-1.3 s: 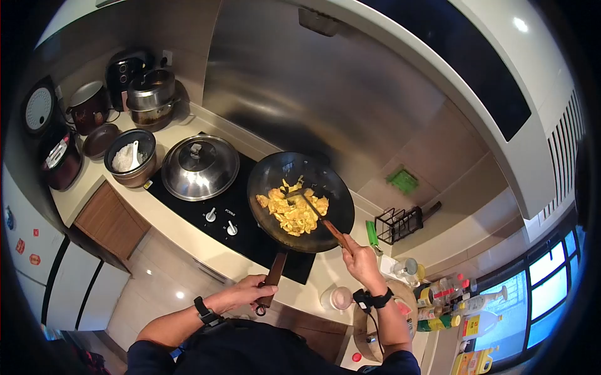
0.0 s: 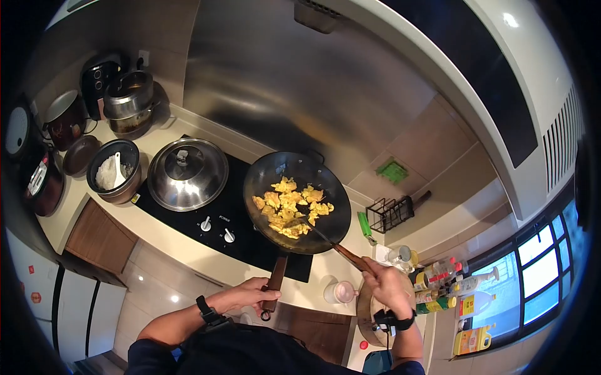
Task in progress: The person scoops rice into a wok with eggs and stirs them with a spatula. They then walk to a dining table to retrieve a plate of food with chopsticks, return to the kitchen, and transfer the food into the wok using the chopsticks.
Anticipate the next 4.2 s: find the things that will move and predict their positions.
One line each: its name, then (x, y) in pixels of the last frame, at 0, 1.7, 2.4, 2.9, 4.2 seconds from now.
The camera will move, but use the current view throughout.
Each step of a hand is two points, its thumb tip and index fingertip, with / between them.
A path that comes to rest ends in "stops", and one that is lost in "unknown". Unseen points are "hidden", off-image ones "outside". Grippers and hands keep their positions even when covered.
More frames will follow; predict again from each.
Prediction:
dark rice cooker inner pot: (115, 171) (115, 171) (111, 192) (111, 183) (117, 183)
white plastic rice paddle: (118, 172) (118, 172) (115, 202) (125, 206) (116, 189)

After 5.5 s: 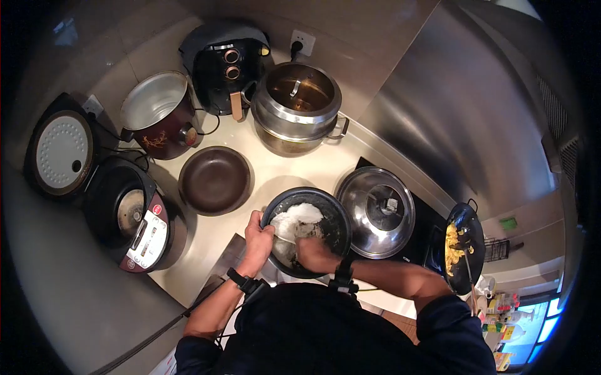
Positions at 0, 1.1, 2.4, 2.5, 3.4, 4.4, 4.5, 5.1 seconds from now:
white plastic rice paddle: (286, 242) (291, 242) (307, 230) (314, 236) (308, 235) (308, 239) (306, 238) (312, 236)
left hand: (270, 226)/(267, 223) (275, 221)/(273, 217) (277, 215)/(271, 219) stops
right hand: (304, 250)/(301, 248) (308, 240)/(306, 238) (325, 225)/(331, 233) (332, 234)/(336, 236) (324, 233)/(328, 233) (329, 241)/(323, 234) (326, 242)/(320, 235) (329, 228)/(334, 229)

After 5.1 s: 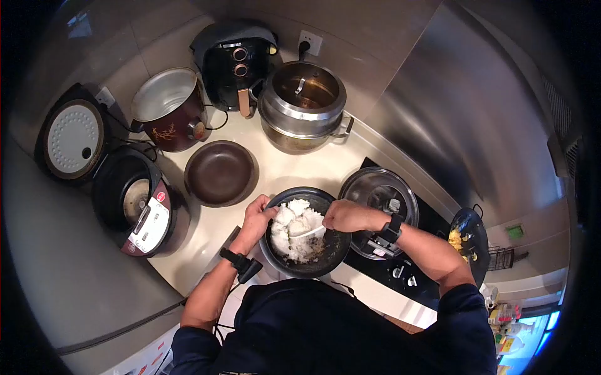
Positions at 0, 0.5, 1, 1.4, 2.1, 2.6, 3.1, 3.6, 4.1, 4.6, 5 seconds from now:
white plastic rice paddle: (310, 232) (290, 238) (299, 238) (320, 226) (310, 224) (302, 240) (298, 222) (300, 240) (308, 227) (303, 232) (328, 228)
left hand: (278, 209)/(273, 210) (277, 209)/(271, 210) (276, 209)/(271, 211) (275, 212)/(269, 213) (277, 212)/(272, 214) (277, 214)/(272, 217) (274, 221)/(269, 221) (273, 220)/(268, 221) (272, 218)/(267, 219) (273, 217)/(268, 218) (273, 238)/(277, 214)
right hand: (327, 224)/(332, 225) (309, 241)/(305, 234) (312, 244)/(316, 242) (338, 225)/(340, 223) (336, 236)/(329, 222) (315, 241)/(322, 236) (313, 226)/(316, 226) (317, 237)/(320, 239) (325, 239)/(325, 235) (317, 238)/(320, 235) (336, 248)/(335, 248)

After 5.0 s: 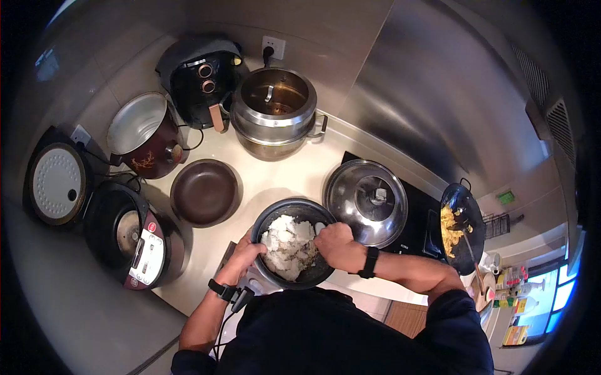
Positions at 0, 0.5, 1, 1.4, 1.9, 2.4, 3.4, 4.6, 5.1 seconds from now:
dark rice cooker inner pot: (295, 243) (298, 245) (372, 248) (428, 251) (466, 250) (453, 271) (413, 296) (461, 279) (448, 296)
white plastic rice paddle: (319, 230) (331, 234) (343, 238) (408, 251) (480, 248) (487, 245) (357, 284) (481, 249) (418, 275)
left hand: (267, 248)/(267, 224) (264, 253)/(270, 234) (315, 231)/(317, 200) (386, 223)/(389, 209) (435, 230)/(432, 216) (412, 255)/(415, 236) (373, 278)/(375, 260) (434, 247)/(426, 245) (415, 273)/(416, 255)
right hand: (330, 248)/(329, 247) (306, 246)/(307, 244) (354, 245)/(351, 238) (424, 265)/(424, 256) (487, 259)/(487, 256) (491, 268)/(494, 263) (382, 295)/(380, 289) (481, 274)/(487, 265) (438, 299)/(438, 299)

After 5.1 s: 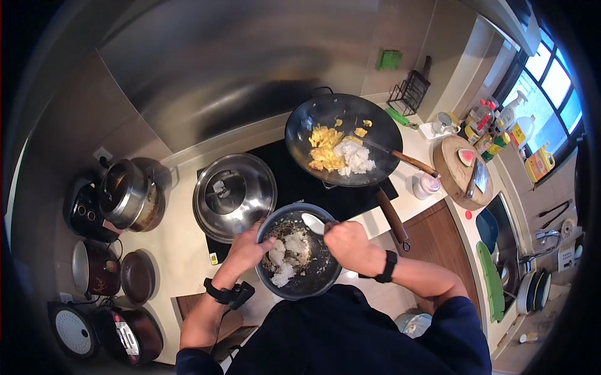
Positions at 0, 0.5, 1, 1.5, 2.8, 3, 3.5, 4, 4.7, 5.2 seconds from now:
metal spatula with wooden handle: (393, 153) (393, 153) (393, 153) (393, 153) (388, 153) (394, 154) (425, 156) (386, 147) (401, 155) (388, 139)
dark rice cooker inner pot: (299, 251) (297, 260) (293, 247) (292, 225) (171, 270) (164, 266) (161, 261) stops
white plastic rice paddle: (316, 225) (294, 264) (291, 246) (337, 197) (169, 263) stops
left hand: (273, 240)/(266, 219) (271, 252)/(265, 232) (260, 232)/(258, 221) (251, 215)/(255, 212) (148, 285)/(153, 283) (145, 284)/(156, 282) (289, 239)/(290, 235) (394, 214)/(390, 214) stops
right hand: (337, 244)/(337, 244) (310, 266)/(302, 261) (304, 253)/(298, 245) (353, 208)/(348, 200) (385, 169)/(394, 158) (411, 172)/(420, 162) (460, 170)/(450, 155) (410, 164)/(403, 150) (428, 171)/(418, 159) (408, 154)/(401, 143)

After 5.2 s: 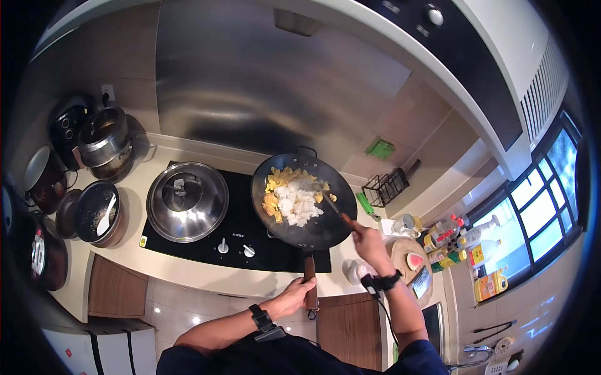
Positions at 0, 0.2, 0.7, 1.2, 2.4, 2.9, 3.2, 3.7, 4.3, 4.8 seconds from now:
metal spatula with wooden handle: (342, 216) (335, 215) (347, 226) (352, 225) (328, 218) (334, 214) (324, 210) (345, 222) (352, 231) (331, 239)
right hand: (352, 235)/(351, 223) (351, 233)/(348, 222) (366, 244)/(360, 232) (368, 238)/(362, 230) (344, 235)/(341, 226) (349, 230)/(346, 219) (341, 227)/(338, 217) (362, 237)/(357, 228) (369, 249)/(362, 232) (353, 258)/(347, 245)

